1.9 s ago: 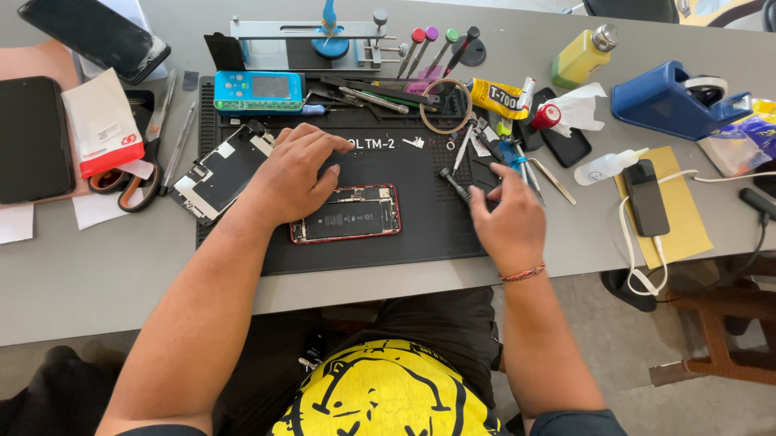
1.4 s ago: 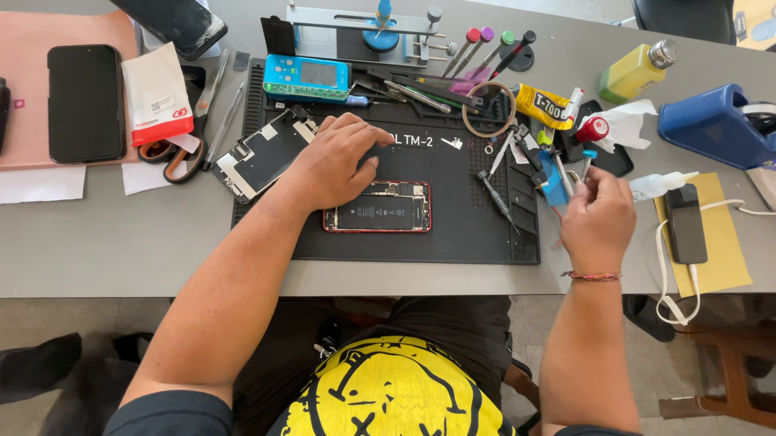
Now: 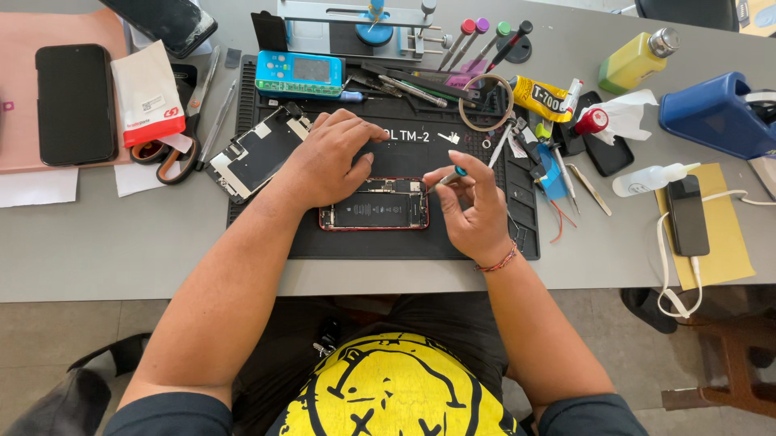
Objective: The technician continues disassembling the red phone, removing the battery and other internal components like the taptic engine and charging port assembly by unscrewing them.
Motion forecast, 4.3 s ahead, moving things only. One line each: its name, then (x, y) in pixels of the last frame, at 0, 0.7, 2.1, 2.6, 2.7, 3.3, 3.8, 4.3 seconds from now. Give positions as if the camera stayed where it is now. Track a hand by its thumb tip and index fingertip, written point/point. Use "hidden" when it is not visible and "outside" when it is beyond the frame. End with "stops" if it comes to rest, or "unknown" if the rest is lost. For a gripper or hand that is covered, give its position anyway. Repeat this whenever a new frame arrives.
dark gray precision screwdriver: hidden hidden (489, 157) (448, 179) (448, 179) (439, 180) (445, 177) (446, 177)
silver screwdriver with blue cap: (447, 179) (475, 169) (559, 185) stops
right hand: (441, 187)/(453, 154) (460, 174)/(497, 136) (492, 158)/(490, 146) (443, 185)/(460, 151) (443, 186)/(459, 152) (437, 188)/(433, 158) (448, 179)/(444, 152) (449, 177)/(446, 150)

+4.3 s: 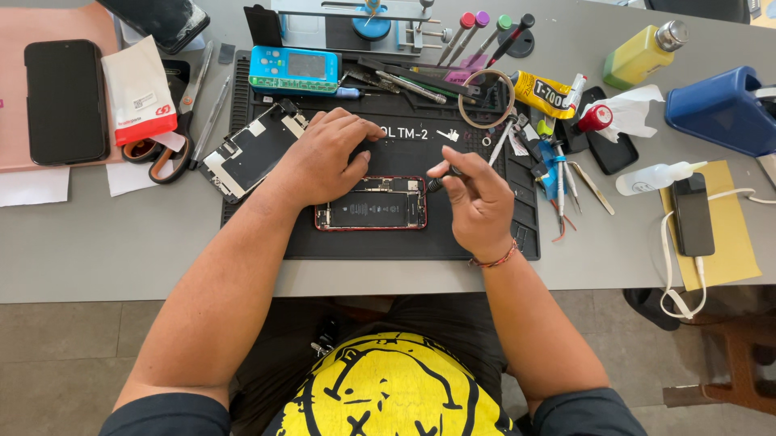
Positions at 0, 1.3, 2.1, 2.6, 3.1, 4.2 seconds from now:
dark gray precision screwdriver: (444, 178) (471, 139) (468, 138) (465, 138) (465, 139) (472, 139)
left hand: (367, 152)/(377, 137) (391, 164)/(401, 140) (406, 155)/(417, 135) (404, 156)/(412, 133) (406, 162)/(415, 141) (404, 155)/(409, 132)
right hand: (447, 178)/(445, 150) (487, 138)/(494, 137) (483, 136)/(490, 135) (481, 136)/(489, 135) (484, 136)/(491, 135) (490, 137)/(498, 134)

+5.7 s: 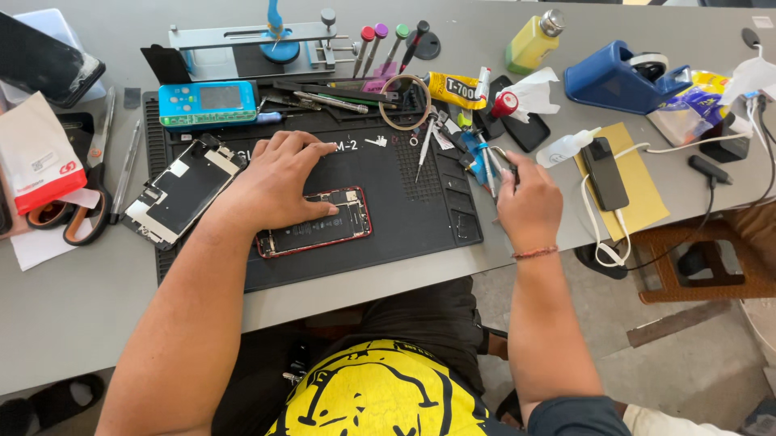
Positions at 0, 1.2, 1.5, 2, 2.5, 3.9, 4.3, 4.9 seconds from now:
silver screwdriver with blue cap: (489, 168) (390, 171) (370, 182) (371, 186) (363, 189) (365, 185) (384, 168) (391, 148)
left hand: (330, 215)/(329, 150) (332, 216)/(326, 151) (333, 215)/(326, 151) (333, 215)/(326, 150) (331, 215)/(326, 151) (331, 216)/(326, 152) (331, 216)/(326, 151) (333, 186)/(329, 151)
right hand: (508, 172)/(507, 155) (383, 182)/(409, 135) (365, 193)/(384, 152) (366, 195)/(381, 159) (365, 190)/(367, 168) (368, 189)/(375, 153) (396, 164)/(405, 131) (398, 140)/(409, 135)

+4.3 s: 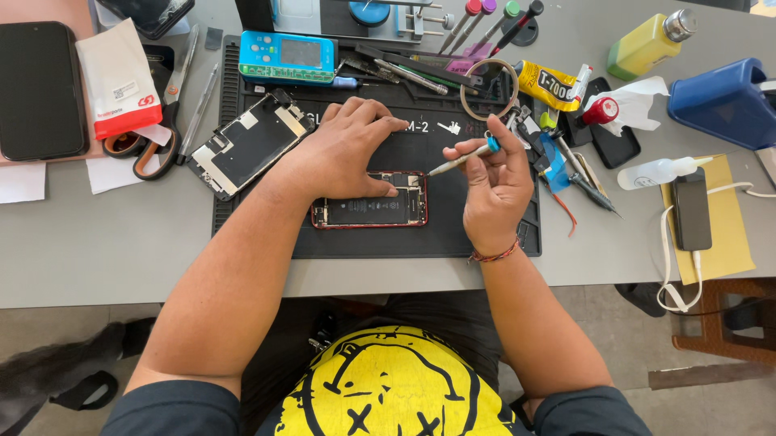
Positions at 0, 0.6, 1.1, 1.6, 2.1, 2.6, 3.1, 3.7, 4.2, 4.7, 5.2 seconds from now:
silver screwdriver with blue cap: (464, 157) (473, 136) (470, 135) (486, 135) (489, 141) (451, 178) (436, 188) (429, 184) (447, 118) (446, 114) (467, 196)
left hand: (392, 196)/(400, 127) (399, 165)/(402, 127) (409, 165)/(410, 131) (415, 157)/(411, 128) (410, 152)/(406, 127) (395, 203)/(404, 129) stops
right hand: (474, 154)/(494, 121) (479, 129)/(492, 125) (477, 129)/(490, 126) (495, 130)/(507, 129) (509, 133)/(521, 130) (449, 187)/(436, 171) (433, 192)/(430, 184) (431, 190)/(432, 181) (440, 125)/(441, 126) (437, 120)/(438, 121) (453, 191)/(447, 187)

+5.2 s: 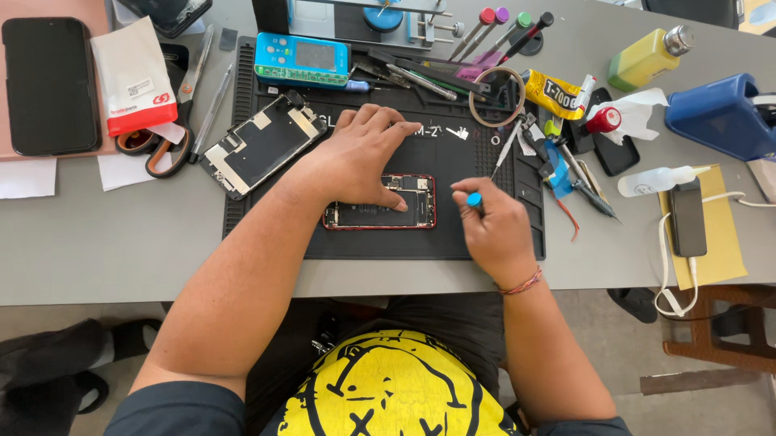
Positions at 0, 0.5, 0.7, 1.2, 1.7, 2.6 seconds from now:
silver screwdriver with blue cap: (474, 201) (461, 209) (459, 208) (460, 211) (455, 224) (447, 225)
left hand: (402, 212)/(412, 129) (417, 152)/(422, 101) (385, 206)/(389, 137) (365, 245)/(371, 168) (366, 237)/(376, 183) (367, 233)/(374, 185)
right hand: (461, 195)/(455, 191) (452, 205)/(454, 201) (450, 204)/(452, 200) (456, 208)/(455, 200) (446, 214)/(447, 205) (415, 237)/(442, 174)

